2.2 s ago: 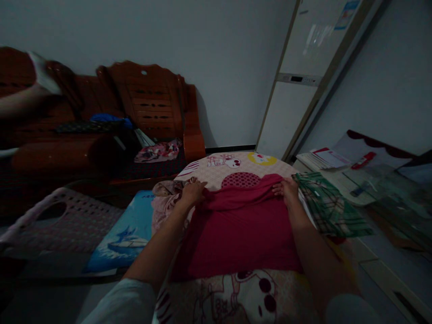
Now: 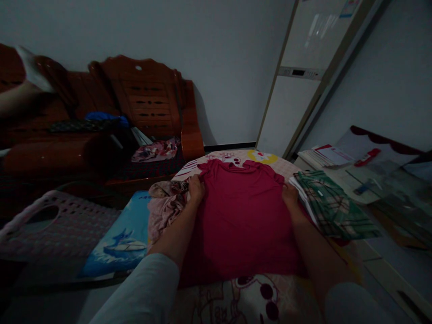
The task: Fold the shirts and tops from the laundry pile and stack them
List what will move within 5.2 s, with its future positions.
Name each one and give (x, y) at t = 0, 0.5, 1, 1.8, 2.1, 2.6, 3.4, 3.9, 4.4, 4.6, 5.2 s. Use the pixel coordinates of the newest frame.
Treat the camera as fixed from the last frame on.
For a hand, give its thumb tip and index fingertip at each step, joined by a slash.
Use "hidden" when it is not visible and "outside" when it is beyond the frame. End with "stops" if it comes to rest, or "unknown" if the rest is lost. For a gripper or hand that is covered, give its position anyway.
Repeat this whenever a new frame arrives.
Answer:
magenta short-sleeved top: (243, 221) (242, 220) (244, 220) (245, 215) (247, 214) (247, 216) (249, 214) stops
left hand: (201, 182)/(201, 177) (202, 182)/(207, 179) (200, 183)/(202, 176) (199, 197)/(200, 186) (208, 211)/(212, 205) (243, 272)/(246, 272) (244, 272)/(246, 264) (237, 250)/(242, 253) (242, 253)/(243, 251) (239, 251)/(243, 249) (245, 261)/(245, 264)
right hand: (283, 186)/(282, 185) (274, 178)/(275, 178) unknown

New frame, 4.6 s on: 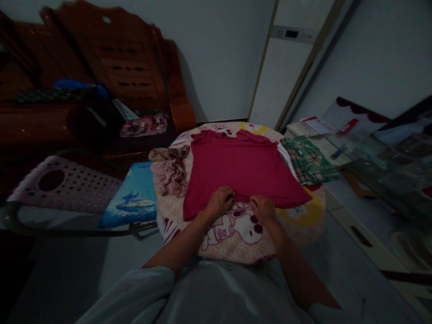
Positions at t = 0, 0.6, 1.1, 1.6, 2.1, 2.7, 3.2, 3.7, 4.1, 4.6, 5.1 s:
left hand: (232, 199)/(235, 197) (237, 201)/(237, 204) (225, 212)/(232, 210) (211, 212)/(219, 210) (211, 216)/(214, 215) (226, 200)/(229, 200) (225, 216)/(230, 216) (205, 211)/(203, 212) (190, 196)/(188, 195) (186, 214)/(175, 223) (197, 202)/(192, 210)
right hand: (251, 201)/(248, 201) (251, 205)/(249, 202) (279, 208)/(277, 205) (290, 209)/(289, 207) (291, 206)/(291, 209) (264, 199)/(261, 199) (271, 210)/(265, 209) (260, 206)/(260, 210) (253, 207)/(253, 212) (215, 213)/(214, 215) (200, 220)/(201, 203)

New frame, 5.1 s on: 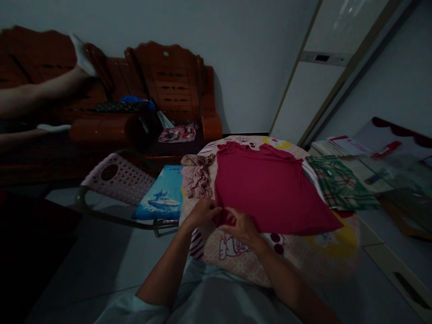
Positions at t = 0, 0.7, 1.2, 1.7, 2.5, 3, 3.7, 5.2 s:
magenta short-sleeved top: (267, 188) (269, 190) (269, 189) (275, 190) (280, 190) (276, 191) (273, 191) (272, 188)
left hand: (219, 209)/(214, 216) (221, 164)/(220, 158) unknown
right hand: (221, 227)/(223, 211) (241, 208)/(238, 206) (235, 210)/(236, 199) (256, 207)/(251, 208) (271, 220)/(266, 208) (273, 219)/(268, 214) (337, 217)/(334, 216) (331, 230)/(326, 228)

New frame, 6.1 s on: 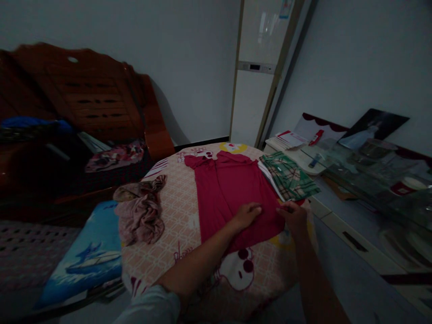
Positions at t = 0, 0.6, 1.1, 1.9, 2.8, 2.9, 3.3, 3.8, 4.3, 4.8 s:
left hand: (262, 210)/(264, 207) (249, 219)/(251, 203) (252, 224)/(258, 220) (260, 225)/(260, 227) (252, 230)/(258, 232) (250, 230)/(255, 233) (239, 235)/(243, 237) (245, 231)/(246, 229) (242, 233)/(244, 231) (248, 242)/(249, 243)
right hand: (278, 208)/(279, 209) (257, 178)/(255, 176) (246, 156)/(244, 160) (261, 196)/(258, 196) (276, 222)/(279, 229) (276, 223)/(279, 230) (276, 224)/(279, 229) (277, 225)/(278, 229) (278, 224)/(278, 227) (263, 205)/(265, 208)

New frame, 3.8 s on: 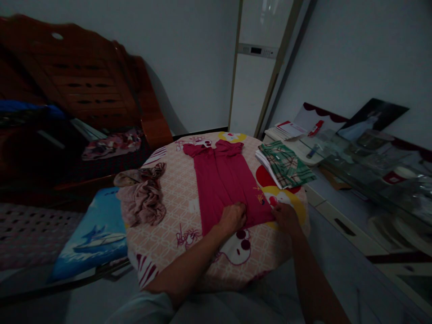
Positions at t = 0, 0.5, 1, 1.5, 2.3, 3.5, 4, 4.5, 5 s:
magenta short-sleeved top: (227, 184) (228, 184) (228, 184) (227, 185) (227, 186) (225, 187) (226, 187) (222, 196) (219, 180)
left hand: (243, 215)/(243, 214) (240, 217)/(242, 215) (245, 225)/(246, 225) (251, 224)/(250, 225) (228, 238)/(234, 221) (215, 235)/(227, 224) (205, 237)/(224, 229) (200, 251)/(218, 253) (198, 182)/(206, 173)
right hand: (273, 210)/(273, 213) (274, 209)/(274, 212) (260, 192)/(262, 195) (264, 191)/(264, 193) (258, 222)/(250, 215) (268, 223)/(259, 214) (263, 219)/(255, 220) (261, 234)/(253, 233) (247, 183)/(240, 175)

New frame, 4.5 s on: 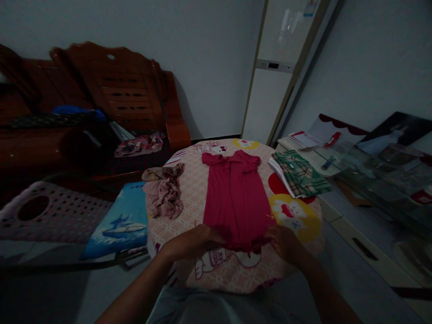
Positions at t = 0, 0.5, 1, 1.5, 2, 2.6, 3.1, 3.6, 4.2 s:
magenta short-sleeved top: (236, 198) (233, 182) (234, 181) (235, 205) (235, 214) (239, 214) (236, 216) (236, 215) (236, 212)
left hand: (214, 247)/(230, 251) (215, 183)/(222, 175) (220, 211)/(227, 203) (221, 242)/(228, 242) (211, 175)/(216, 173) (211, 171)/(212, 170) (213, 169)/(215, 169) (215, 162)/(215, 164) (213, 159)/(214, 160)
right hand: (273, 240)/(263, 238) (260, 188)/(253, 179) (257, 208)/(251, 205) (260, 237)/(262, 243) (266, 181)/(264, 178) (280, 180)/(280, 180) (247, 168)/(248, 167) (253, 164)/(253, 165) (254, 160)/(254, 162)

